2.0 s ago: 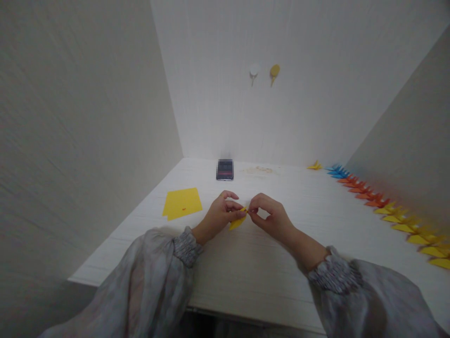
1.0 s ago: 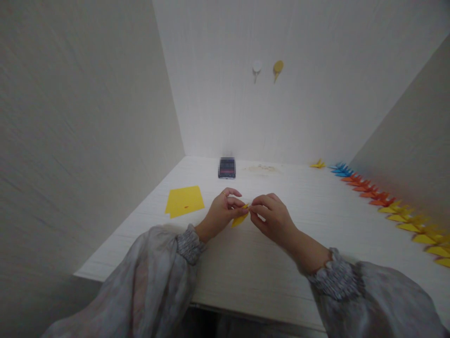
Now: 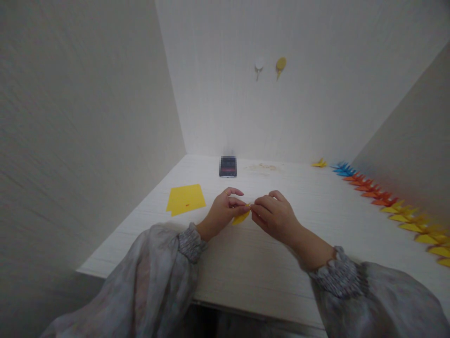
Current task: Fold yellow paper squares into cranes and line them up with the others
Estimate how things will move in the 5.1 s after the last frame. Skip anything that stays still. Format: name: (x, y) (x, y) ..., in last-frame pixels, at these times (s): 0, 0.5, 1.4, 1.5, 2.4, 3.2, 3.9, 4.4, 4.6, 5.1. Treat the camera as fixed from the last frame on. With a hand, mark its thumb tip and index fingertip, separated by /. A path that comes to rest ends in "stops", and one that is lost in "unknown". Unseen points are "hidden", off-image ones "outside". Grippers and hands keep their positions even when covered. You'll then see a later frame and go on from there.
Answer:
yellow paper crane: (242, 216) (240, 215) (247, 206) (247, 207) (240, 215) (241, 214) (244, 215) stops
left hand: (251, 208)/(242, 196) (249, 204)/(241, 193) (246, 207)/(245, 198) (246, 207)/(245, 198) (245, 204)/(245, 205) (247, 205)/(242, 199) (247, 202)/(232, 193) (252, 211)/(239, 196) stops

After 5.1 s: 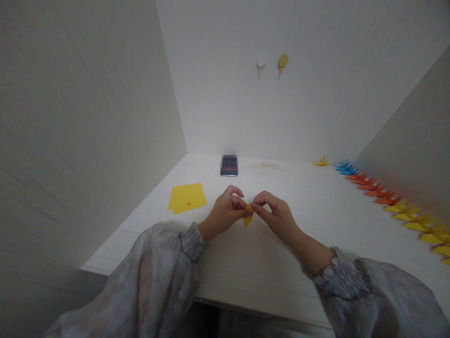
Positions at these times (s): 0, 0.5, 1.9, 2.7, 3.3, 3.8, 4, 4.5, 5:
yellow paper crane: (248, 215) (248, 215) (250, 205) (254, 214) stops
left hand: (256, 212)/(241, 198) (255, 214)/(242, 199) (255, 210)/(251, 212) (254, 214)/(250, 219) (251, 211)/(249, 217) (249, 210)/(249, 216) (248, 210)/(248, 216) (252, 214)/(251, 207) (249, 213)/(252, 201)
right hand: (253, 204)/(254, 210) (253, 205)/(254, 210) (264, 197)/(257, 200) (254, 207)/(256, 219) (259, 206)/(259, 217) (259, 204)/(261, 218) (260, 205)/(260, 218) stops

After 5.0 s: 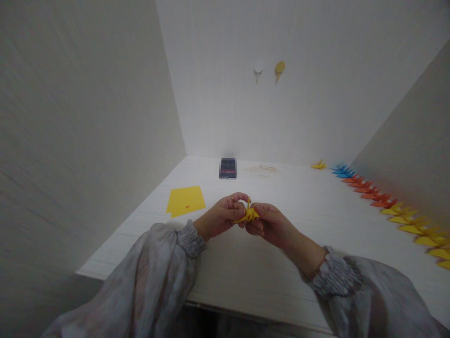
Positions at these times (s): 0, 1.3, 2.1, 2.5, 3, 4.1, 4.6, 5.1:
yellow paper crane: (250, 214) (252, 206) (252, 208) (253, 208) (253, 208) (251, 208) (248, 208) (249, 204)
left hand: (246, 212)/(249, 202) (251, 210)/(252, 206) (252, 213)/(255, 212) (251, 213)/(256, 211) (252, 212)/(256, 211) (250, 212)/(254, 212) (249, 210)/(249, 209) (248, 206)/(243, 198)
right hand: (256, 206)/(256, 221) (264, 192)/(258, 198) (258, 203)/(255, 204) (259, 202)/(253, 205) (259, 203)/(254, 206) (258, 202)/(255, 203) (257, 206)/(250, 200) (255, 203)/(255, 205)

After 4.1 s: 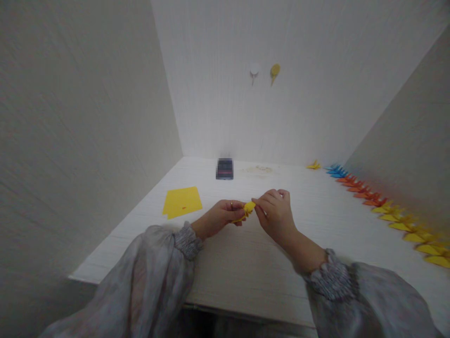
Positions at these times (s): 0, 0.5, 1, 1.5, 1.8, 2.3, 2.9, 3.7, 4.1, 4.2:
yellow paper crane: (247, 209) (244, 208) (246, 205) (245, 205) (244, 205) (244, 200) (247, 199) (246, 192) (247, 209) (246, 208)
left hand: (247, 213)/(251, 213) (246, 211)/(246, 210) (244, 208)/(239, 199) (243, 205)/(238, 197) (243, 205)/(237, 199) (242, 202)/(236, 198) (249, 210)/(246, 212) (244, 202)/(247, 204) (241, 202)/(241, 196) (243, 205)/(243, 197)
right hand: (254, 203)/(252, 204) (253, 207)/(246, 201) (252, 204)/(251, 206) (254, 203)/(253, 205) (252, 205)/(248, 203) (249, 208)/(247, 202) (253, 202)/(254, 206) (249, 200)/(247, 206) (252, 209)/(254, 214) (252, 206)/(253, 212)

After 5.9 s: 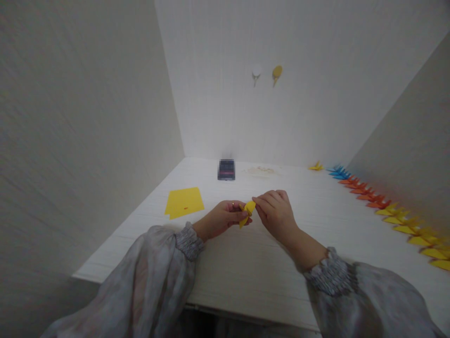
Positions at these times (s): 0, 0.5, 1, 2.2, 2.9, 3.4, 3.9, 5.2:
yellow paper crane: (248, 210) (249, 210) (249, 210) (250, 219) (249, 216) (249, 217) (249, 215) (247, 211)
left hand: (249, 215)/(251, 212) (250, 215)/(252, 213) (250, 215)/(252, 213) (248, 221)/(253, 221) (250, 220)/(253, 219) (250, 221)/(253, 221) (251, 220)/(253, 218) (249, 214)/(251, 211)
right hand: (255, 203)/(251, 201) (257, 203)/(257, 211) (262, 203)/(253, 196) (269, 209)/(257, 210) (267, 207)/(259, 203) (263, 209)/(259, 209) (261, 208)/(254, 203) (256, 207)/(250, 203)

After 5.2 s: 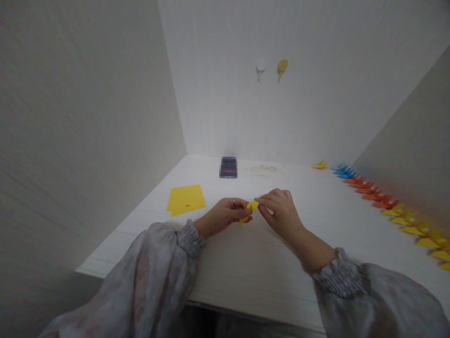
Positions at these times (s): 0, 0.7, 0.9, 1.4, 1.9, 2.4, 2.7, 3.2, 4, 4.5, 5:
yellow paper crane: (250, 208) (250, 202) (249, 204) (252, 210) (247, 198) (247, 196) (247, 196) (247, 196) (249, 208) (251, 208) (247, 205)
left hand: (252, 212)/(254, 209) (252, 212)/(244, 206) (253, 213)/(245, 213) (243, 206)/(243, 191) (238, 198)/(243, 195) (236, 196)/(243, 193) (236, 195)/(242, 193) (236, 194)/(242, 193) (247, 205)/(245, 193) (250, 214)/(248, 193) (247, 209)/(242, 194)
right hand: (259, 205)/(253, 201) (254, 204)/(257, 210) (254, 203)/(258, 209) (258, 204)/(255, 208) (256, 203)/(254, 196) (256, 200)/(253, 197) (258, 201)/(252, 197) (258, 201)/(252, 196) (263, 207)/(252, 203) (263, 207)/(252, 204) (258, 208)/(259, 205)

